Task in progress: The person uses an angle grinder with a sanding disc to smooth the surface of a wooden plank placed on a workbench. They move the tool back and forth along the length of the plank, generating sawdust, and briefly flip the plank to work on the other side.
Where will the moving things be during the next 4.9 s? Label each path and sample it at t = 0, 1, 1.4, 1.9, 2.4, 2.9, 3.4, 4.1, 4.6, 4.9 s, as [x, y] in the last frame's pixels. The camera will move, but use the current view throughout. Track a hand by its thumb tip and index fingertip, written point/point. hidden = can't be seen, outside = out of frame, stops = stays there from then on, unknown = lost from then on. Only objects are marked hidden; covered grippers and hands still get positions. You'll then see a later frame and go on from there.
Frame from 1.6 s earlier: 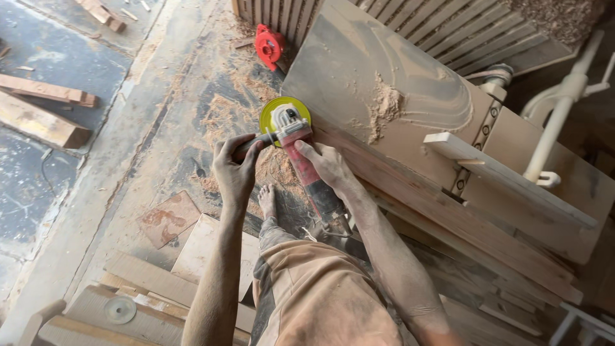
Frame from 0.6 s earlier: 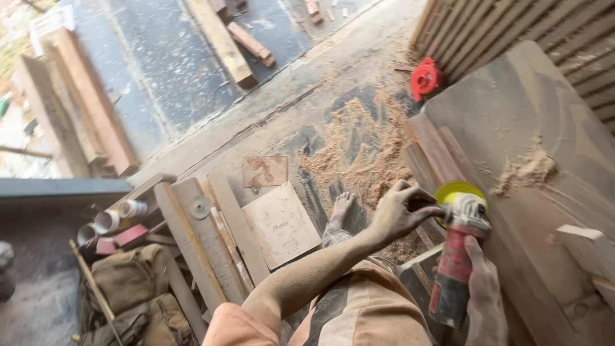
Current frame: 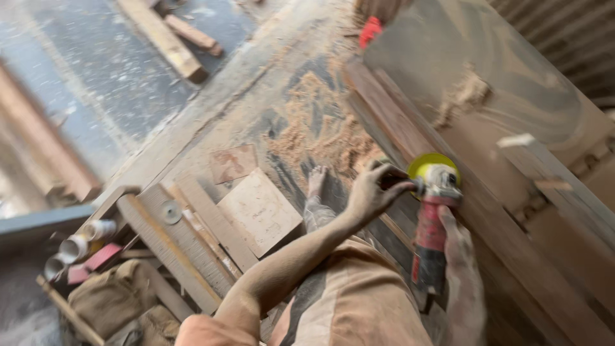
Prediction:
red angle grinder with yellow disc: [433, 219] [522, 318] outside outside outside outside [546, 335] [366, 124] [394, 150] [375, 132]
left hand: [412, 186]/[403, 176] [520, 280]/[512, 265] [562, 313]/[554, 297] outside/[607, 333] outside outside [562, 300]/[558, 278] [331, 107]/[323, 98] [361, 129]/[356, 122] [343, 113]/[337, 106]
right hand: [443, 208]/[425, 213] [534, 313]/[503, 303] outside/[531, 336] outside outside outside [540, 332]/[527, 314] [369, 111]/[360, 118] [399, 134]/[390, 135] [378, 119]/[378, 118]

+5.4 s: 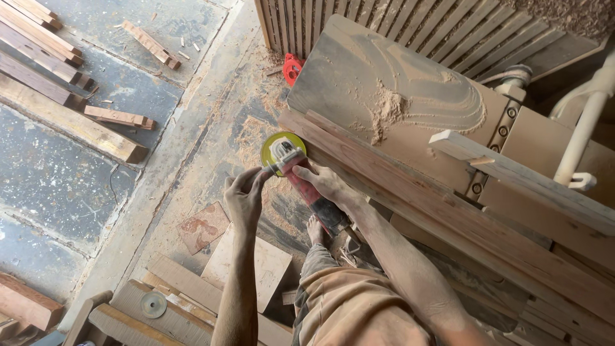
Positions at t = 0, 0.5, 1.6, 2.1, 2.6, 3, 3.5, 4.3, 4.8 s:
red angle grinder with yellow disc: [302, 181] [359, 220] [318, 188] [369, 231] [429, 280] [490, 324] [449, 286] [431, 271] outside
left hand: [266, 177]/[259, 172] [322, 211]/[314, 203] [282, 182]/[274, 176] [336, 224]/[327, 213] [398, 270]/[388, 258] [468, 314]/[457, 297] [417, 277]/[406, 267] [398, 268]/[387, 258] outside/[498, 339]
right hand: [299, 173]/[299, 166] [357, 208]/[348, 207] [314, 175]/[312, 168] [368, 221]/[360, 215] [430, 271]/[415, 261] [497, 317]/[470, 310] [453, 276]/[433, 270] [434, 264]/[414, 257] outside/[507, 340]

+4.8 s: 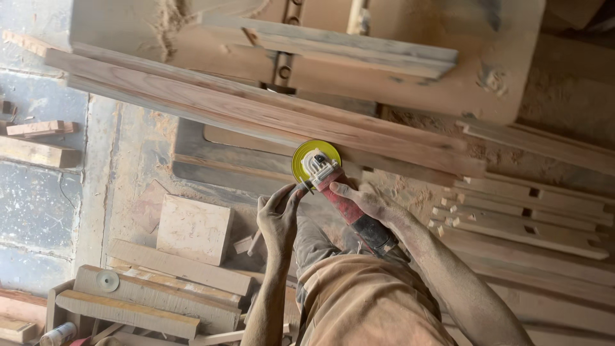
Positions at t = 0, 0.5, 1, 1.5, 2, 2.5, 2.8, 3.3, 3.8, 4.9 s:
red angle grinder with yellow disc: [340, 197] [425, 232] [486, 253] [466, 239] [378, 212] [292, 192] [250, 175] [260, 155] [363, 174] [484, 202]
left hand: [299, 193]/[291, 185] [391, 221]/[381, 210] [456, 232]/[444, 217] [440, 214]/[430, 200] [347, 192]/[340, 180] [259, 175]/[253, 163] [211, 163]/[206, 154] [217, 146]/[212, 138] [325, 156]/[320, 147] [458, 175]/[449, 162]
right hand: [336, 186]/[338, 192] [428, 222]/[413, 223] [490, 246]/[472, 240] [467, 233]/[452, 226] [379, 206]/[368, 205] [291, 184]/[287, 182] [243, 169]/[248, 170] [247, 153]/[262, 156] [361, 171]/[362, 175] [485, 200]/[470, 198]

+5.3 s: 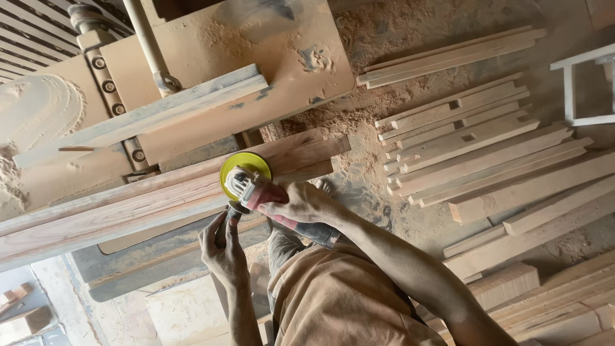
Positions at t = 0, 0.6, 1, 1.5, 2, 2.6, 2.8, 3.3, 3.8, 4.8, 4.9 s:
red angle grinder with yellow disc: [270, 200] [370, 184] [417, 197] [454, 218] [409, 243] [360, 256] [362, 254] [366, 236] [239, 243] [344, 235] [369, 226]
long wooden plank: [159, 202] [159, 202] [159, 202] [155, 193] [148, 183] [136, 172] [135, 175] [144, 187] [160, 205] stops
left hand: [234, 222]/[226, 218] [328, 180]/[318, 175] [368, 185]/[355, 163] [183, 221]/[166, 164] [169, 210]/[167, 149] [155, 190]/[159, 149] [157, 181]/[146, 149] [166, 191]/[173, 167] [157, 275]/[156, 248] [296, 228]/[281, 221] [323, 218]/[307, 212]
right hand: [265, 208]/[274, 202] [367, 181]/[366, 184] [410, 202]/[408, 190] [447, 223]/[449, 210] [409, 252]/[410, 230] [355, 265]/[358, 242] [358, 264]/[361, 243] [362, 245]/[370, 225] [248, 254]/[251, 235] [347, 228]/[347, 219] [371, 220]/[372, 212]

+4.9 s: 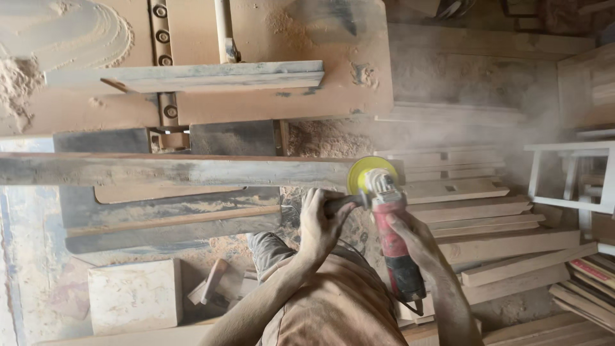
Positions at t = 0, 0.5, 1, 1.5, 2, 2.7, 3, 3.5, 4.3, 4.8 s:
red angle grinder with yellow disc: [390, 223] [375, 202] [253, 200] [286, 212] [388, 218] [427, 197] [362, 184] [384, 185] [444, 187] [342, 178]
left hand: [352, 205]/[337, 197] [333, 190]/[315, 184] [205, 200]/[192, 200] [240, 210]/[227, 208] [349, 205]/[336, 197] [391, 174]/[377, 166] [321, 172]/[309, 168] [342, 172]/[329, 167] [406, 171]/[391, 164] [294, 175]/[280, 172]
right hand: [391, 218]/[386, 213] [374, 194]/[370, 192] [246, 193]/[256, 190] [282, 207]/[289, 207] [388, 207]/[379, 206] [427, 187]/[420, 186] [362, 175]/[359, 174] [383, 178]/[377, 176] [443, 178]/[434, 186] [343, 170]/[347, 174]

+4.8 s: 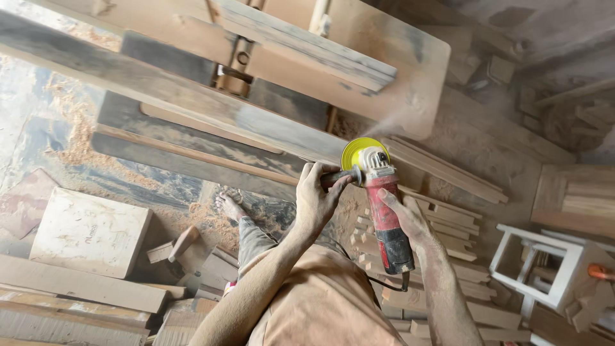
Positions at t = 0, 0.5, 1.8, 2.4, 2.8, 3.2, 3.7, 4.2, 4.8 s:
red angle grinder with yellow disc: [382, 200] [267, 159] [274, 169] [372, 215] [344, 199] [219, 156] [53, 99] [71, 106] [214, 171]
left hand: [347, 179]/[334, 171] [223, 142]/[212, 139] [233, 151]/[220, 146] [340, 187]/[328, 178] [308, 173]/[296, 166] [173, 137]/[164, 132] [9, 93]/[2, 94] [31, 100]/[22, 98] [174, 146]/[164, 140]
right hand: [383, 194]/[376, 200] [266, 150]/[275, 155] [273, 160]/[281, 170] [374, 205]/[368, 212] [348, 189]/[346, 198] [220, 148]/[237, 160] [30, 86]/[68, 98] [52, 95]/[88, 111] [217, 164]/[228, 177]

